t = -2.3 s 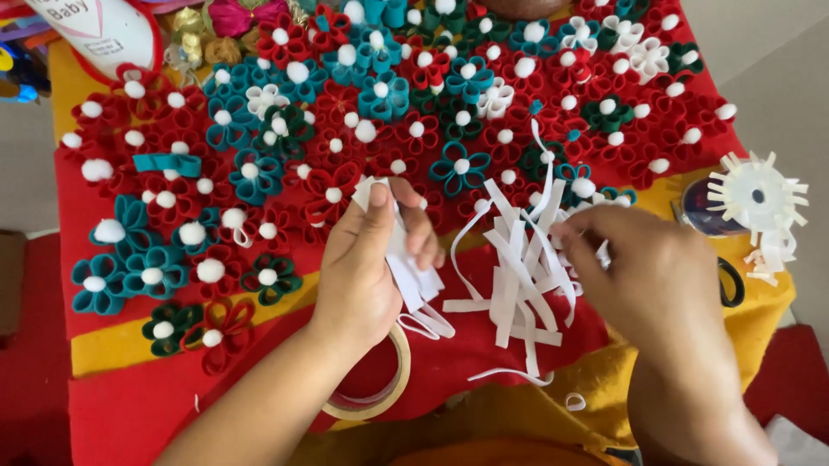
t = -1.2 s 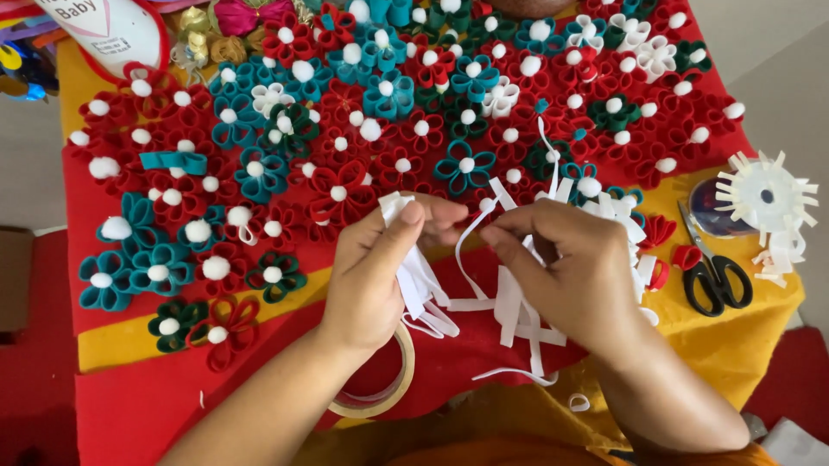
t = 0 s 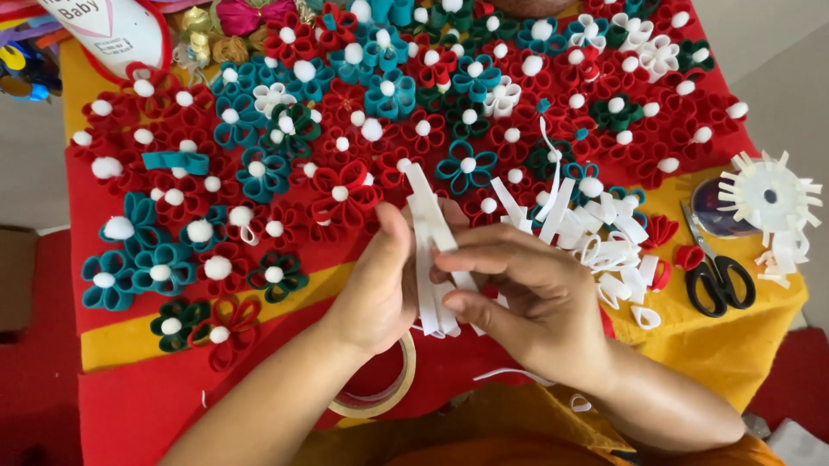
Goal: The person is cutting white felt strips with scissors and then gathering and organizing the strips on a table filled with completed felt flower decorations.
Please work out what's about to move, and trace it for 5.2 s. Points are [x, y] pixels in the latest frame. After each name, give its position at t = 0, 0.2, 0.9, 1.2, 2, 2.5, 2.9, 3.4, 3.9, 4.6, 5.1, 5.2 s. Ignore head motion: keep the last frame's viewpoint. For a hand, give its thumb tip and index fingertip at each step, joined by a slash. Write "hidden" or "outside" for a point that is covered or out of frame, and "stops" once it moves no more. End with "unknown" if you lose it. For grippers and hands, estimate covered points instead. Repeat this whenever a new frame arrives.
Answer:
bundle of white felt strips: [430, 263] [421, 259] [402, 255] [406, 256] [430, 271] [438, 269] [426, 261] [436, 270] [449, 265] [453, 267] [423, 258] [426, 260]
left hand: [384, 208]/[467, 227] [423, 208]/[456, 220] [388, 187]/[404, 219] [391, 190]/[409, 220] [481, 260]/[486, 254] [457, 235]/[488, 253] [434, 208]/[474, 205] [461, 234]/[497, 223] [447, 223]/[492, 215] [426, 214]/[491, 219] [407, 197]/[446, 212] [429, 207]/[451, 217]
right hand: [447, 302]/[441, 262] [438, 320]/[433, 279] [457, 353]/[466, 336] [526, 261]/[522, 242] [483, 289]/[528, 263] [462, 298]/[493, 291] [491, 347]/[478, 335] [474, 277]/[489, 250] [480, 254]/[481, 250] [459, 251]/[461, 264] [529, 230]/[536, 218] [540, 205]/[548, 179]

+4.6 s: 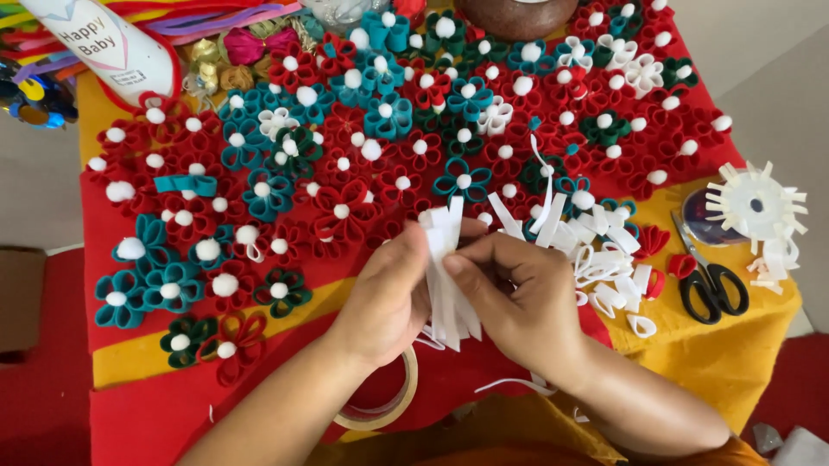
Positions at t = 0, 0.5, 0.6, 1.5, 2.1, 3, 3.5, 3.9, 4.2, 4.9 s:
bundle of white felt strips: [447, 277] [419, 268] [421, 271] [407, 260] [419, 272] [410, 269] [441, 281] [423, 269] [430, 274] [446, 290]
left hand: [420, 226]/[483, 230] [402, 210]/[439, 223] [423, 220]/[445, 228] [399, 211]/[429, 206] [438, 229]/[459, 228] [401, 206]/[444, 211] [444, 262]/[484, 264] [439, 229]/[463, 230] [422, 264]/[476, 229] [476, 291]/[497, 276]
right hand: [453, 261]/[455, 274] [521, 240]/[527, 228] [531, 215]/[538, 190] [433, 402]/[421, 357] [519, 291]/[532, 295] [495, 289]/[525, 266] [496, 308]/[511, 297] [491, 296]/[501, 297] [466, 302]/[466, 298] [481, 259]/[485, 243]

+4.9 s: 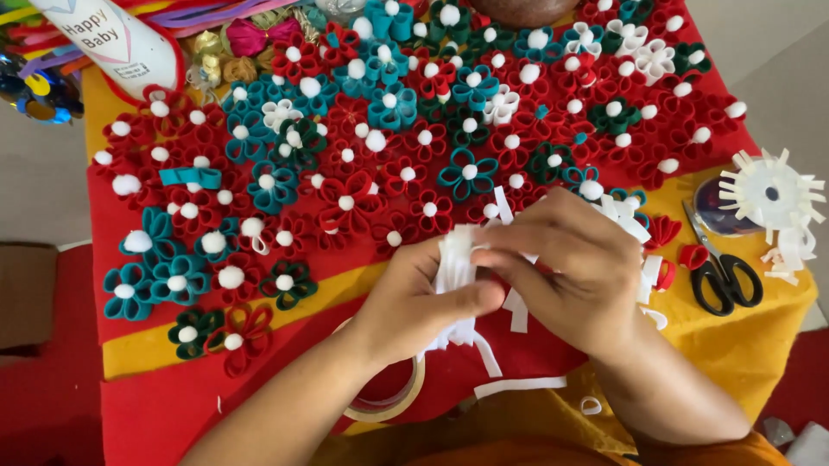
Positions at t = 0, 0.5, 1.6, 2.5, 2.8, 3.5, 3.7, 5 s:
bundle of white felt strips: [453, 283] [414, 257] [410, 256] [441, 266] [425, 254] [442, 274] [449, 280] [427, 272]
white felt strip: hidden [523, 250] [523, 250] [523, 250] [523, 250] [523, 250] [523, 250] [519, 269]
left hand: [484, 283]/[505, 269] [424, 216]/[455, 219] [393, 193]/[429, 208] [469, 252]/[476, 224] [427, 212]/[446, 221] [442, 237]/[482, 234] [493, 286]/[496, 268] [437, 223]/[455, 248]
right hand: [488, 251]/[493, 235] [491, 419]/[511, 429] [513, 251]/[525, 252] [471, 279]/[492, 296] [444, 311]/[463, 314] [462, 269]/[457, 263] [485, 254]/[502, 215] [532, 316]/[493, 300]

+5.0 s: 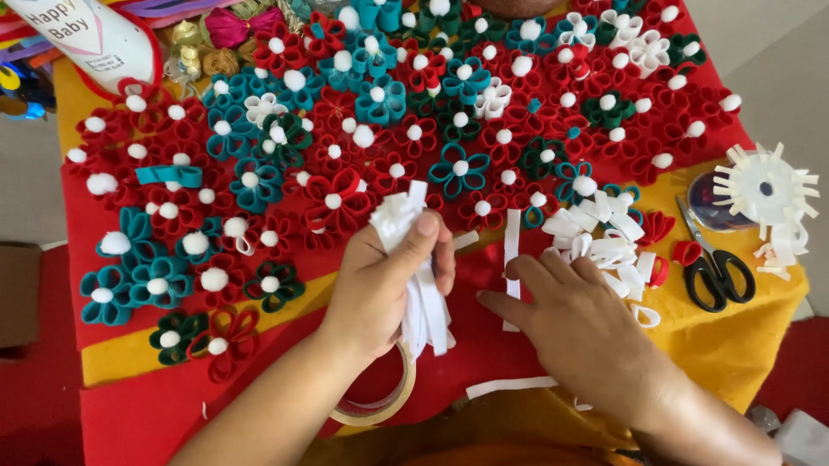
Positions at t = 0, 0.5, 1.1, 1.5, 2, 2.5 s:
bundle of white felt strips: [417, 269] [434, 257] [401, 256] [427, 259] [447, 282] [404, 274]
white felt strip: [510, 384] [510, 384] [490, 383] [490, 385] [468, 254] hidden
white felt strip: [512, 265] [494, 323] hidden hidden hidden hidden
left hand: [427, 219]/[445, 245] [485, 365]/[476, 247] [372, 194]/[412, 208] [464, 261]/[447, 251] [463, 261]/[488, 255] [407, 269]/[430, 223]
right hand: [525, 313]/[485, 296] [513, 313]/[511, 307] [483, 400]/[488, 361] [493, 378]/[502, 373] [475, 267]/[485, 254] [549, 255]/[591, 207]

